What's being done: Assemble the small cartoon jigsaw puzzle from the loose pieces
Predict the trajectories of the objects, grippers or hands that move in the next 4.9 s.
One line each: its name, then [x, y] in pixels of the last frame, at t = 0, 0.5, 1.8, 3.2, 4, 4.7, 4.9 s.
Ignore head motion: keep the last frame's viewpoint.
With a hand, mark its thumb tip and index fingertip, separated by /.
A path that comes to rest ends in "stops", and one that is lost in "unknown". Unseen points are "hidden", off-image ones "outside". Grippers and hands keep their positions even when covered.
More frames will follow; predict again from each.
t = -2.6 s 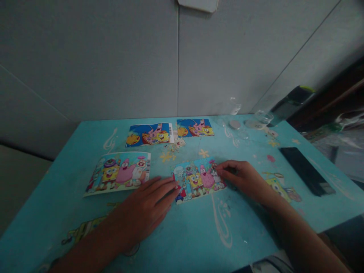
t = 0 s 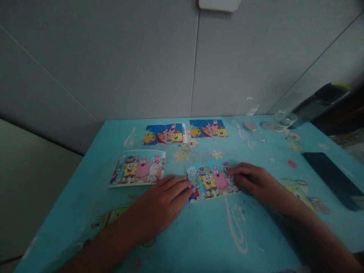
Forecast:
right hand: [235, 178]/[227, 177] [232, 183]/[232, 182] [238, 170]/[236, 173] [231, 176]/[232, 179] [275, 177]/[270, 176] [257, 193]/[254, 192] [257, 193]/[254, 191]

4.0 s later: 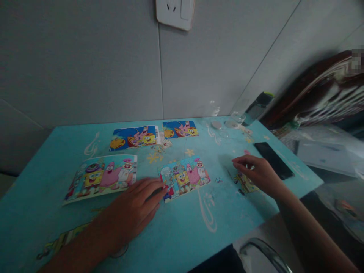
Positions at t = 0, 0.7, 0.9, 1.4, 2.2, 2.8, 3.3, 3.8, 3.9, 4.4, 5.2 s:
small blue jigsaw piece: [218, 180] [218, 180] [219, 180] [218, 177] [175, 176] [172, 181] [187, 163] [185, 165] stops
right hand: [234, 165]/[232, 164] [223, 180]/[222, 180] [223, 180]/[222, 179] [221, 178]/[222, 179] [179, 178]/[174, 178] [177, 186]/[172, 181] [187, 163]/[187, 164] [185, 168]/[186, 170] stops

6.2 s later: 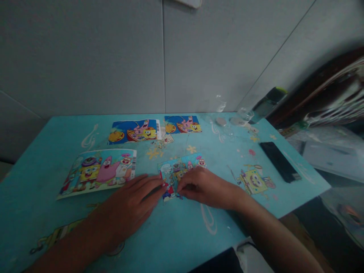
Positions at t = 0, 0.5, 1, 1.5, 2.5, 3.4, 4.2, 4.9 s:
small blue jigsaw piece: [178, 193] [180, 199] [180, 199] [180, 199] [180, 199] [178, 197] [177, 184] [186, 174]
small multicolored jigsaw piece: hidden [242, 174] [241, 172] [217, 167] [179, 163] hidden hidden hidden
left hand: [150, 198]/[168, 191] [149, 197]/[167, 191] [153, 197]/[167, 190] [155, 198]/[168, 190] [158, 199]/[169, 190] stops
right hand: [182, 194]/[178, 198] [244, 173]/[246, 171] [243, 174]/[242, 170] [219, 168]/[214, 165] [183, 165]/[181, 165] [182, 198]/[176, 198] [182, 188]/[176, 191] [190, 174]/[187, 176]

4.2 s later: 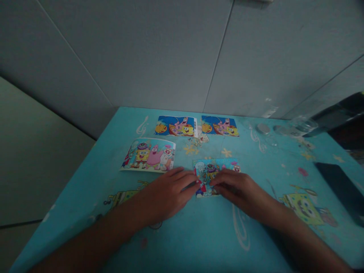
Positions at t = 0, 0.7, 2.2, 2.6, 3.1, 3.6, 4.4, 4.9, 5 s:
small blue jigsaw piece: [211, 184] [219, 177] [210, 177] [210, 178] [207, 180] [204, 179] [204, 175] [209, 174] [210, 172]
right hand: [217, 190]/[211, 191] [225, 178]/[221, 179] [215, 184]/[209, 175] [215, 183]/[210, 178] [209, 184]/[211, 183] [207, 182]/[204, 181] [207, 179]/[201, 173] [210, 175]/[209, 177] [213, 173]/[210, 173]

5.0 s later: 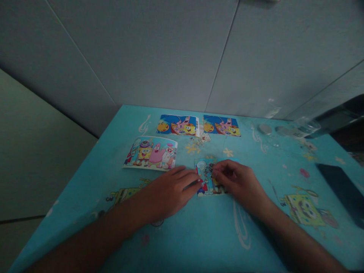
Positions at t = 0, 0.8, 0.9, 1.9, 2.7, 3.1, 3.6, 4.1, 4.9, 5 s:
small blue jigsaw piece: [212, 171] [215, 175] [212, 176] [205, 176] stops
right hand: [214, 172]/[212, 172] [219, 177]/[213, 176] [217, 178]/[212, 178] [208, 181]/[204, 176] [209, 178]/[204, 174] [209, 178]/[204, 174] [209, 178]/[204, 174] [211, 176]/[205, 174] [208, 178]/[201, 172] [208, 178]/[201, 172]

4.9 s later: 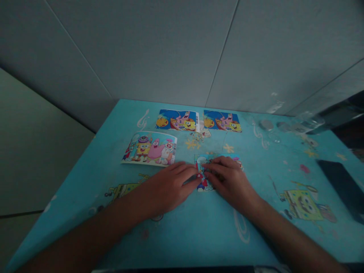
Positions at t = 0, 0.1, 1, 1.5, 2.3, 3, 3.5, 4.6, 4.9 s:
right hand: [208, 173]/[201, 168] [208, 174]/[201, 168] [219, 165]/[211, 161] [233, 160]/[225, 154] [236, 170]/[227, 165] [228, 170]/[220, 166] [223, 171]/[215, 168] [207, 172]/[206, 171] [222, 158]/[219, 155]

